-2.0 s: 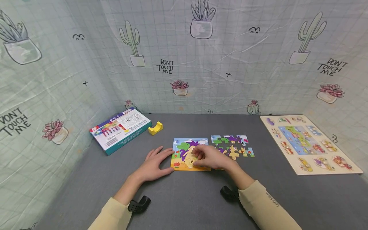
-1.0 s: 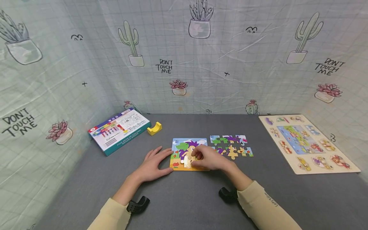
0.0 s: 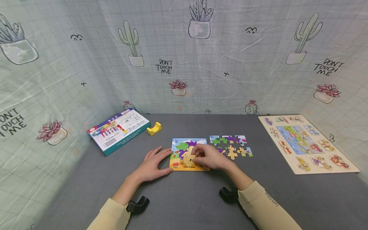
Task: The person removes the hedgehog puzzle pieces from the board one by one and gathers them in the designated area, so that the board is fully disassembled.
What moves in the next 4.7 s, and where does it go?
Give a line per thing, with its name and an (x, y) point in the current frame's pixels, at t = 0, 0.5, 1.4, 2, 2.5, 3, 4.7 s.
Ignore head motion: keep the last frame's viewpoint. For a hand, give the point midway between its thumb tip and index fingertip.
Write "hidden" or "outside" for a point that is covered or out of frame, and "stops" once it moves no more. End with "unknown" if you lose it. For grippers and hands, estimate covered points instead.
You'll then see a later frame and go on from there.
tan hedgehog-belly puzzle piece: (189, 162) (189, 160) (200, 156) (215, 157) (224, 160) (232, 162) (235, 165)
right hand: (192, 159) (192, 157) (203, 153) (218, 154) (226, 156) (234, 159) (237, 166)

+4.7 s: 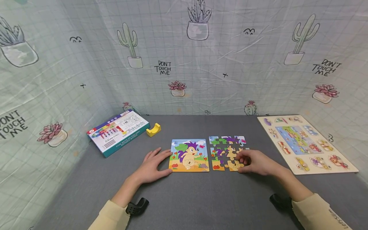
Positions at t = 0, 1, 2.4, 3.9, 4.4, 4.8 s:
right hand: (236, 166) (236, 167) (211, 152) (198, 158) (197, 162) (198, 161)

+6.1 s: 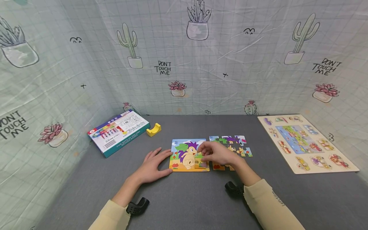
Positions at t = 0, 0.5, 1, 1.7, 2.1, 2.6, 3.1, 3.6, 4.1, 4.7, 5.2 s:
green and orange corner puzzle piece with purple rock: (201, 162) (203, 161) (215, 158) (232, 158) (238, 160) (247, 162) (251, 164) (251, 165) (251, 165) (251, 165) hidden
right hand: (199, 157) (202, 155) (213, 153) (231, 152) (237, 153) (245, 155) (248, 158) (248, 160) stops

